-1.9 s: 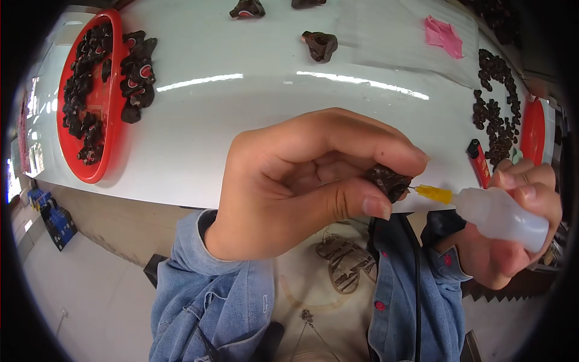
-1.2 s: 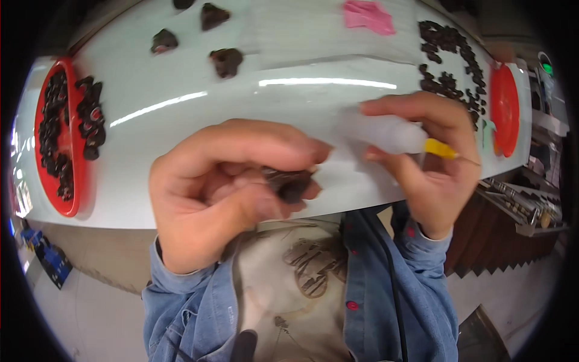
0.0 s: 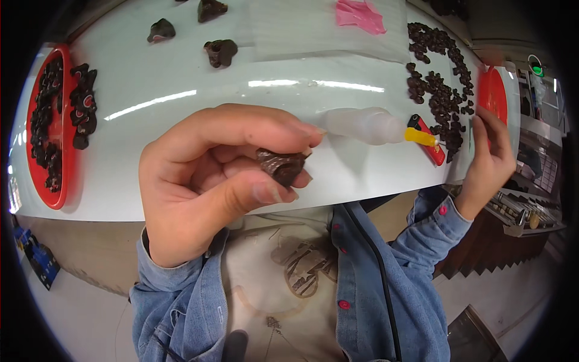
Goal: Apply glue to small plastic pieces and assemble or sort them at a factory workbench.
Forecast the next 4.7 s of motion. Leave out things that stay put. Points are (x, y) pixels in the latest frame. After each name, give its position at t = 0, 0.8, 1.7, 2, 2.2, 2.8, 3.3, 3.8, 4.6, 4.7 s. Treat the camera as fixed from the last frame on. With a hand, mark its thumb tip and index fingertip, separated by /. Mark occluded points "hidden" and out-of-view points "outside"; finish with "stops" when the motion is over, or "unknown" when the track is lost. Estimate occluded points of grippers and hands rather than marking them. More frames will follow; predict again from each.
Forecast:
translucent glue bottle with yellow needle tip: (371, 126) (371, 126) (371, 126) (371, 126) (371, 126) (371, 126) (371, 126) (364, 128) (449, 150) (444, 157)
dark brown hollow plastic piece: (281, 167) (309, 191) (289, 264) hidden hidden hidden hidden hidden hidden hidden
dark brown hollow plastic piece: (161, 31) (161, 31) (161, 31) (161, 31) (161, 31) (161, 31) (196, 97) (233, 158) (309, 165) (309, 166)
left hand: (292, 187)/(276, 125) (301, 214)/(307, 166) (287, 271)/(291, 238) (38, 153)/(33, 137) (46, 151)/(38, 138) (59, 124)/(51, 101) (166, 60)/(170, 28) (250, 166)/(252, 140) (309, 191)/(307, 134) (306, 192)/(307, 136)
right hand: (475, 117)/(478, 109) (319, 209)/(334, 213) (311, 268)/(350, 224) (327, 240)/(352, 197) (320, 208)/(343, 186) (326, 206)/(347, 189) (349, 205)/(367, 190) (358, 151)/(378, 96) (493, 211)/(464, 105) (484, 207)/(458, 106)

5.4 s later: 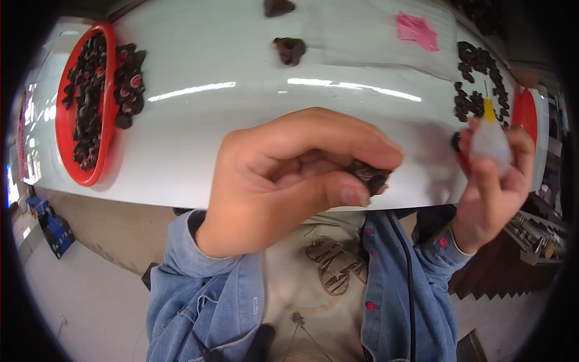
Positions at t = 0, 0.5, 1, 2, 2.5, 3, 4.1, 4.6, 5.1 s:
translucent glue bottle with yellow needle tip: (489, 145) (447, 122) (447, 122) (447, 122) (447, 122) (447, 122) (486, 155) (485, 157) (491, 191)
dark brown hollow plastic piece: (369, 176) (369, 182) (370, 180) (371, 199) (348, 230) hidden hidden hidden hidden
dark brown hollow plastic piece: (290, 50) (290, 50) (290, 50) (290, 50) (290, 50) (290, 50) (304, 160) (337, 157) (340, 157)
left hand: (373, 189)/(368, 153) (380, 201)/(367, 153) (380, 197)/(369, 155) (351, 193)/(356, 177) (354, 259)/(361, 202) (83, 109)/(82, 94) (326, 178)/(328, 147) (347, 180)/(340, 130) (343, 181)/(343, 131)
right hand: (488, 167)/(497, 124) (475, 137)/(481, 102) (487, 123)/(491, 110) (375, 186)/(389, 196) (362, 212)/(400, 205) (362, 260)/(407, 223) (489, 187)/(489, 127) (520, 194)/(489, 112) (490, 245)/(504, 150)

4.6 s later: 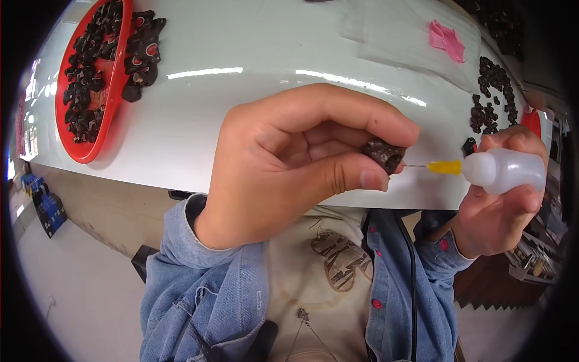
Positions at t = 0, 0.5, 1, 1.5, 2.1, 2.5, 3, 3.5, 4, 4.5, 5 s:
translucent glue bottle with yellow needle tip: (501, 171) (505, 204) (459, 137) stops
dark brown hollow plastic piece: (384, 155) (384, 155) (412, 166) (416, 167) (395, 185) (386, 190) (391, 197) (389, 188) (392, 209) hidden hidden
tiny dark brown plastic cap: hidden hidden hidden (490, 123) (466, 198) hidden hidden hidden hidden hidden hidden
left hand: (389, 179)/(385, 127) (380, 179)/(386, 128) (390, 182)/(380, 126) (397, 182)/(387, 132) (395, 200)/(396, 153) (394, 214)/(393, 160) (384, 215)/(387, 171) (379, 210)/(389, 165) (374, 204)/(397, 189) (184, 166)/(170, 118) (84, 69)/(94, 36)
right hand: (531, 209)/(508, 130) (502, 253)/(519, 167) (465, 145)/(478, 119) (498, 134)/(500, 120) (480, 219)/(483, 179) (386, 217)/(424, 185) (366, 224)/(413, 195) (398, 192)/(410, 191) (406, 191)/(426, 198) (383, 281)/(402, 205) (394, 220)/(399, 189)

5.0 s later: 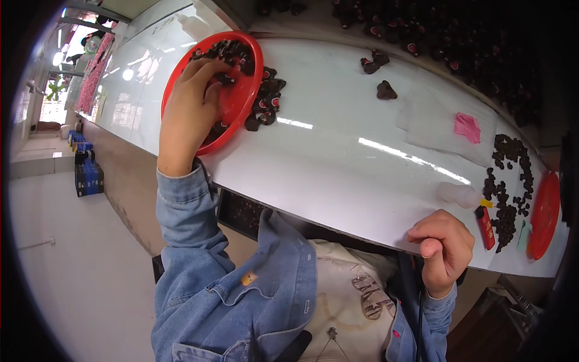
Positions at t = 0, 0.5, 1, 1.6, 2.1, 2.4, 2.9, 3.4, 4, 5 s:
translucent glue bottle with yellow needle tip: (460, 195) (460, 195) (466, 203) (485, 218) (481, 234) (471, 203) (460, 196) stops
dark brown hollow plastic piece: (370, 66) (358, 68) (398, 206) (412, 207) (414, 206) (414, 203) (412, 208) (413, 208) (420, 229) (384, 236)
tiny dark brown plastic cap: hidden hidden hidden hidden hidden hidden hidden (514, 210) (470, 256) hidden
left hand: (213, 84)/(226, 63) (357, 74)/(369, 53) (396, 213)/(411, 194) (411, 214)/(417, 188) (414, 212)/(418, 188) (417, 211)/(419, 186) (416, 215)/(415, 186) (418, 216)/(418, 187) (418, 236)/(424, 214) (373, 221)/(389, 191)
right hand: (410, 246)/(418, 230) (429, 246)/(438, 237) (454, 214)/(474, 184) (494, 248)/(501, 200) (482, 271)/(505, 222) (473, 217)/(496, 192) (512, 232)/(517, 210) (516, 218)/(520, 210) (459, 261)/(479, 251) (428, 251)/(440, 241)

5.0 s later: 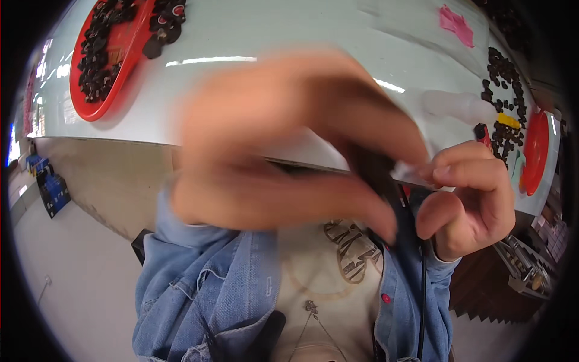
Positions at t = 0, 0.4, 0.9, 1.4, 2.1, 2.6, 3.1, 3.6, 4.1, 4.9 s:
translucent glue bottle with yellow needle tip: (461, 108) (461, 108) (461, 108) (461, 108) (520, 144) (531, 153) (530, 179) (479, 114) stops
dark brown hollow plastic piece: hidden hidden hidden (179, 76) (423, 122) (431, 130) (429, 130) (424, 133) (418, 138) (438, 159)
left hand: (348, 142)/(369, 83) (104, 48)/(109, 37) (177, 41)/(183, 20) (197, 87)/(183, 59) (384, 117)/(401, 68) (432, 158)/(434, 110) (423, 152)/(432, 112) (430, 154)/(419, 107) (409, 154)/(427, 121) (446, 173)/(444, 133)
right hand: (435, 185)/(448, 170) (439, 173)/(454, 155) (450, 164)/(457, 157) (472, 159)/(475, 150) (517, 184)/(513, 116) (543, 207)/(534, 129) (537, 248)/(544, 162) (479, 130)/(498, 92) (513, 101)/(511, 77) (439, 183)/(487, 168)

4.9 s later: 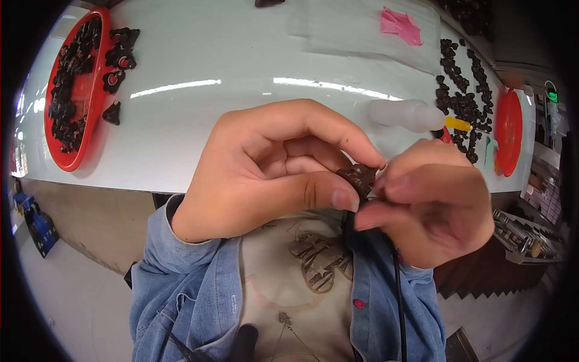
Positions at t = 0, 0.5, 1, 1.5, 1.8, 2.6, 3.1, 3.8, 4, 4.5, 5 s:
translucent glue bottle with yellow needle tip: (410, 115) (410, 115) (410, 115) (410, 115) (410, 115) (410, 115) (410, 115) (501, 173) (473, 148) (454, 168) (410, 111)
dark brown hollow plastic piece: (359, 179) (356, 191) (224, 183) hidden hidden hidden hidden hidden hidden hidden hidden
dark brown hollow plastic piece: (269, 3) (269, 3) (269, 3) (269, 3) (269, 3) (267, 19) (288, 114) (327, 153) (328, 147) (331, 150) (327, 146)
left hand: (362, 194)/(363, 152) (342, 186)/(351, 168) (214, 166)/(204, 130) (76, 77)/(66, 58) (91, 72)/(86, 42) (258, 27)/(273, 8) (288, 129)/(297, 103) (334, 168)/(333, 128) (335, 162)/(334, 124) (334, 165)/(339, 130) (330, 155)/(318, 117)
right hand: (373, 198)/(415, 180) (369, 179)/(381, 184) (366, 214)/(391, 187) (376, 187)/(385, 174) (376, 180)/(387, 172) (382, 183)/(390, 177) (425, 150)/(445, 111) (496, 267)/(513, 152) (508, 249)/(505, 130) (475, 257)/(492, 150) (398, 131)/(422, 98)

